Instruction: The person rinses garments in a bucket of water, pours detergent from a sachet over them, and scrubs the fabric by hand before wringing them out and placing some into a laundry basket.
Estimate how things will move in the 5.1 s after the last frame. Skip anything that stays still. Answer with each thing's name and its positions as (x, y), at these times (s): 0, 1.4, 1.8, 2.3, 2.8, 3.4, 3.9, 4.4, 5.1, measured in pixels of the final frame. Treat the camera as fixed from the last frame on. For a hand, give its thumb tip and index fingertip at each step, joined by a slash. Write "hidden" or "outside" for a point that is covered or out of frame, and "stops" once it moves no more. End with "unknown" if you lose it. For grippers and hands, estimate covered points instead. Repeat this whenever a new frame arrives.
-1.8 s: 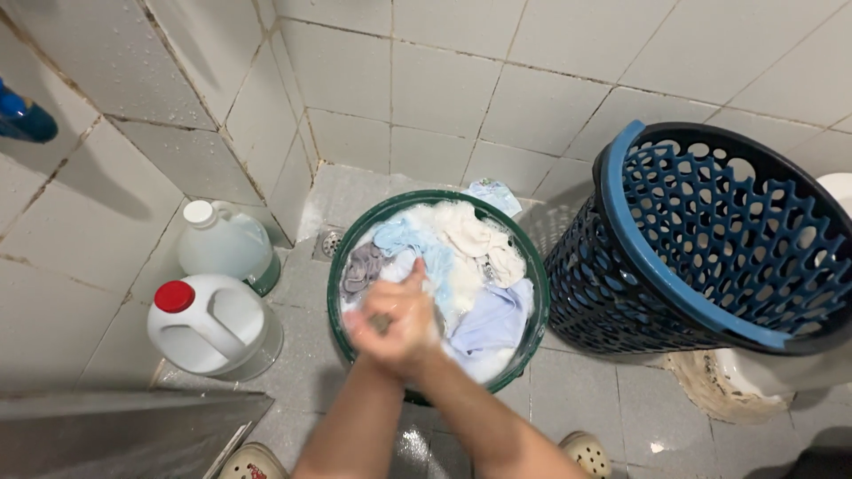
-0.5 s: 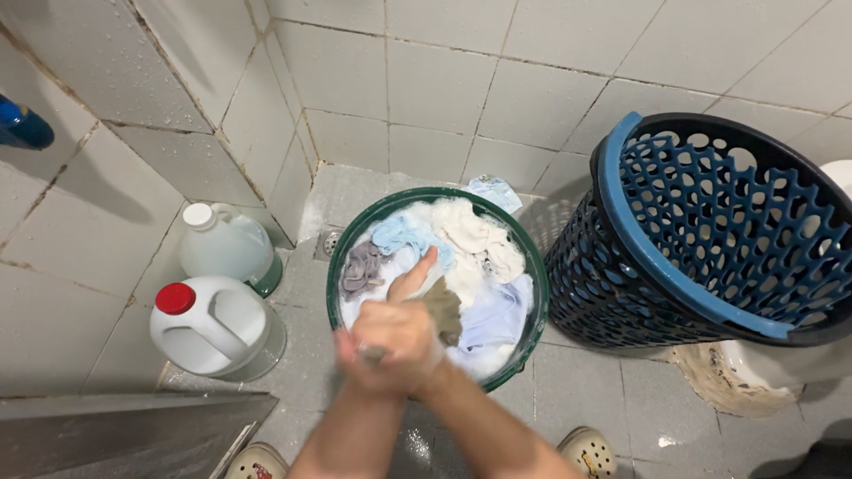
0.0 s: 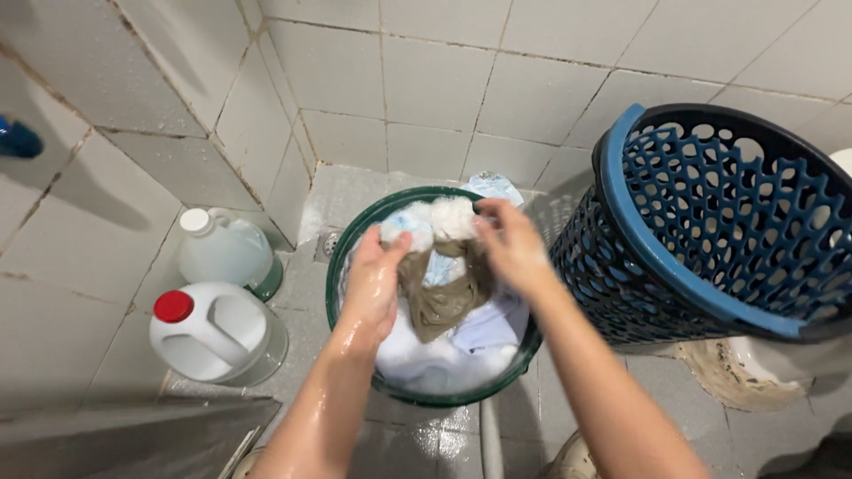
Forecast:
olive garment with white lining: (443, 286) (421, 254) (432, 242) (438, 256) (437, 280) (434, 304) (433, 298) (419, 309) (405, 303)
pale blue detergent sachet: (494, 189) (525, 175) (551, 153) (525, 225) (505, 212) (516, 212) (559, 312) (531, 304) (534, 303)
left hand: (419, 240)/(422, 232) (397, 236)/(416, 215) (416, 255)/(420, 232) (419, 296)/(432, 277) (414, 318)/(416, 306) (422, 351)/(427, 329) (413, 324)/(418, 295) (407, 315)/(408, 309) (393, 275)/(383, 285)
right hand: (479, 222)/(485, 209) (520, 192)/(524, 187) (582, 166)/(588, 152) (539, 151)/(499, 128) (514, 145)/(477, 125) (586, 198)/(581, 185) (584, 337)/(590, 322) (547, 328)/(559, 327) (418, 284)/(411, 245)

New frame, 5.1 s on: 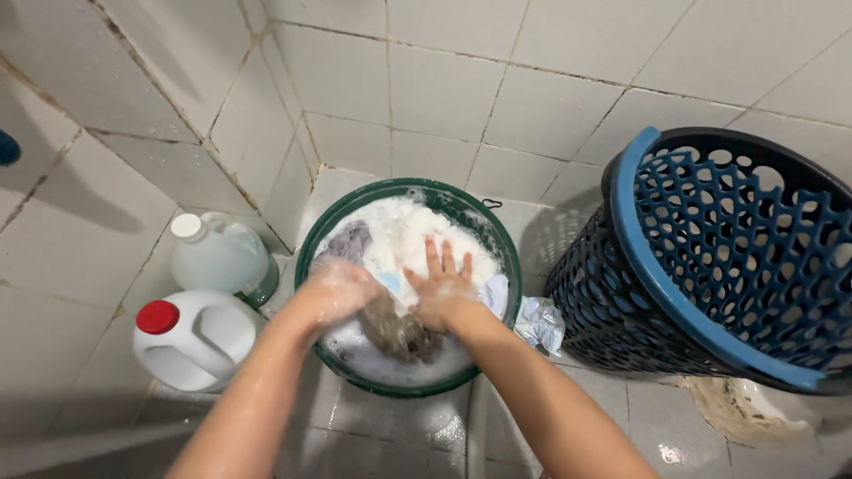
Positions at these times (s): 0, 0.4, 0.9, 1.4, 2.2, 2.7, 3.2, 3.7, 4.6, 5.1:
olive garment with white lining: (397, 329) (409, 331) (389, 323) (418, 277) (399, 274) (427, 298) (416, 276) (412, 270) (407, 285) (412, 295)
left hand: (386, 298)/(375, 308) (392, 285)/(391, 283) (396, 263)/(392, 267) (372, 233)/(385, 235) (340, 217)/(363, 214) (410, 252)/(427, 252) (351, 213)/(379, 226) (414, 231)/(429, 240) (385, 257)/(400, 258) (404, 246)/(428, 243)
right hand: (412, 308)/(407, 265) (423, 303)/(416, 277) (430, 318)/(417, 306) (487, 224)/(455, 250) (445, 263)/(445, 270) (399, 238)/(399, 245) (479, 231)/(462, 236) (407, 235)/(413, 248) (341, 306)/(358, 313) (434, 232)/(420, 229)

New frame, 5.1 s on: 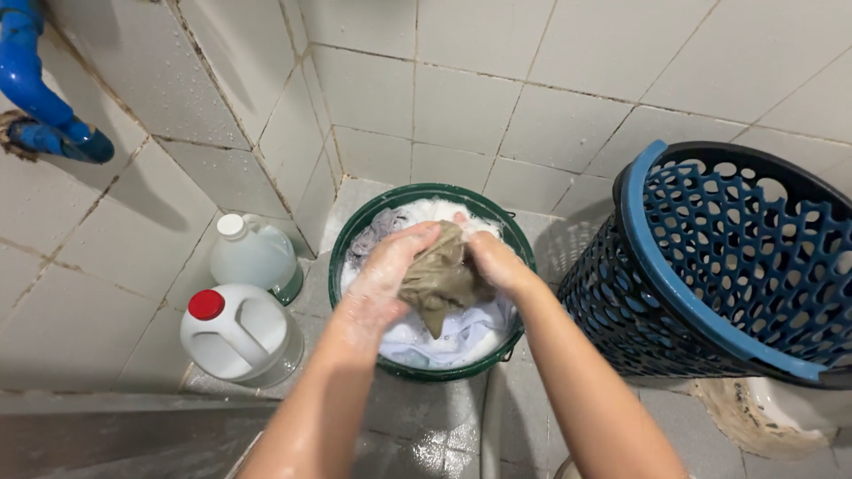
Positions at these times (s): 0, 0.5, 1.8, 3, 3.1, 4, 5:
olive garment with white lining: (439, 277) (442, 280) (436, 289) (440, 326) (414, 274) (452, 315) (417, 284)
left hand: (436, 230)/(455, 230) (409, 243)/(433, 244) (442, 257)/(453, 262) (429, 252)/(448, 258) (428, 245)/(443, 251) (446, 258)/(462, 258) (408, 261)/(430, 251)
right hand: (459, 221)/(445, 220) (481, 235)/(461, 263) (371, 303)/(385, 312) (416, 248)/(423, 249) (423, 247)/(426, 248) (453, 232)/(453, 232) (357, 348)/(376, 331)

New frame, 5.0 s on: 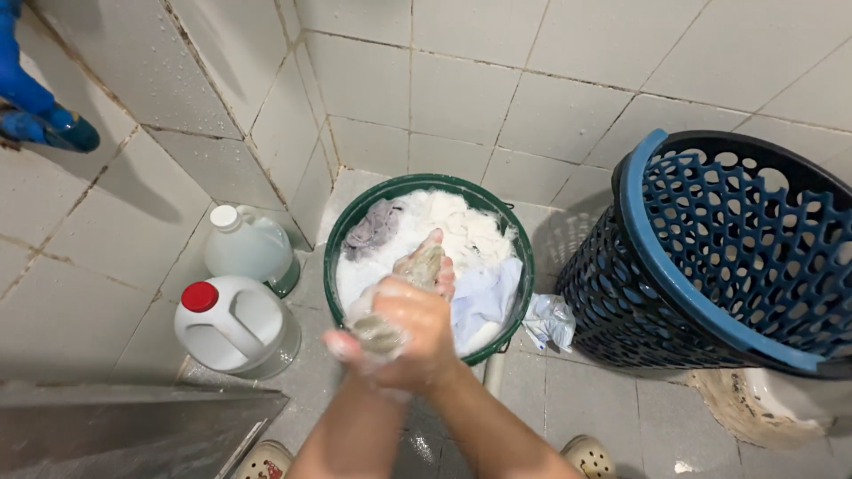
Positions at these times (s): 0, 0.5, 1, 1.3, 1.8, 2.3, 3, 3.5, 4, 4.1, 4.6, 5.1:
olive garment with white lining: (417, 277) (435, 272) (433, 289) (440, 313) (428, 255) (439, 298) (440, 298) (428, 280) (416, 302) (447, 283) (418, 274) (424, 305)
left hand: (408, 253)/(431, 243) (434, 229)/(451, 229) (410, 270)/(429, 256) (445, 261)/(451, 252) (400, 211)/(398, 164) (432, 276)/(449, 270) (428, 258)/(445, 253) (436, 256)/(456, 256) (396, 250)/(427, 252) (397, 253)/(427, 254) (411, 238)/(426, 248) (409, 283)/(424, 265)
right hand: (356, 342)/(375, 325) (444, 234)/(442, 221) (413, 266)/(412, 265) (416, 247)/(424, 238) (469, 260)/(460, 268) (410, 253)/(415, 256) (480, 247)/(460, 257) (406, 270)/(419, 279) (426, 261)/(428, 256) (391, 297)/(390, 297) (418, 264)/(431, 267) (370, 318)/(373, 313)

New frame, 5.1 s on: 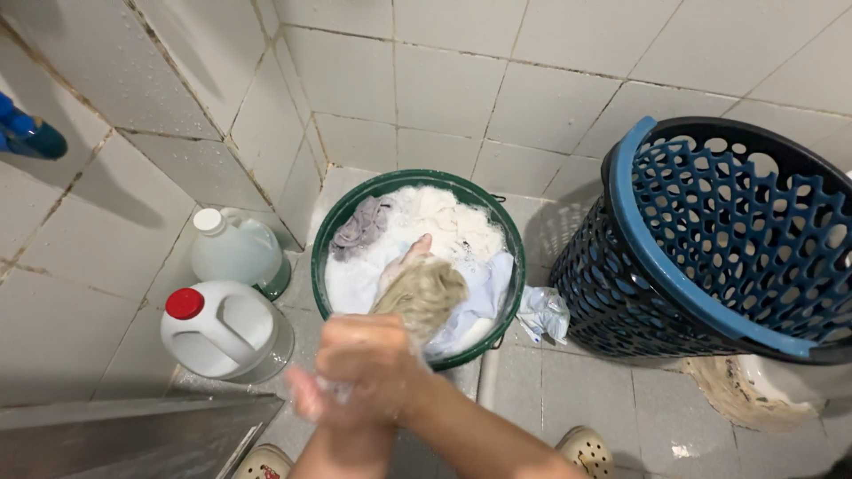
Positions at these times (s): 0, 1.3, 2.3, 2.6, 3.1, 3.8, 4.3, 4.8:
olive garment with white lining: (419, 298) (433, 331) (415, 298) (412, 323) (437, 290) (438, 277) (446, 278) (458, 279)
left hand: (404, 276)/(418, 257) (443, 238)/(448, 234) (427, 255)/(446, 248) (424, 257)/(444, 251) (399, 254)/(418, 254) (435, 262)/(432, 266) (419, 259)/(429, 262) (427, 224)/(446, 238)
right hand: (364, 312)/(367, 307) (384, 288)/(383, 281) (388, 285)/(388, 284) (397, 268)/(402, 269) (488, 228)/(449, 237) (429, 245)/(429, 238) (440, 224)/(450, 216) (486, 267)/(473, 279)

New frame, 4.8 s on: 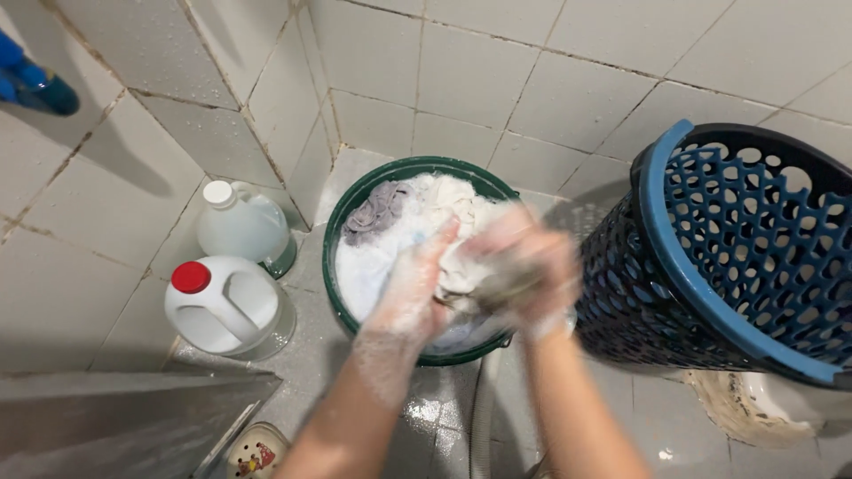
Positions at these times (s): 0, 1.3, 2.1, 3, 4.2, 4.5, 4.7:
olive garment with white lining: (482, 282) (443, 283) (440, 283) (447, 200) (476, 177) (452, 247) (451, 172)
left hand: (450, 221)/(469, 237) (423, 282)/(415, 281) (416, 263)/(416, 277) (421, 96)/(445, 110) (424, 91)/(454, 118) (428, 124)/(444, 137) (431, 110)/(464, 115)
right hand: (519, 273)/(499, 284) (459, 270)/(462, 268) (469, 252)/(469, 273) (474, 174)/(477, 184) (588, 107)/(538, 134) (414, 129)/(415, 118) (433, 101)/(436, 97)

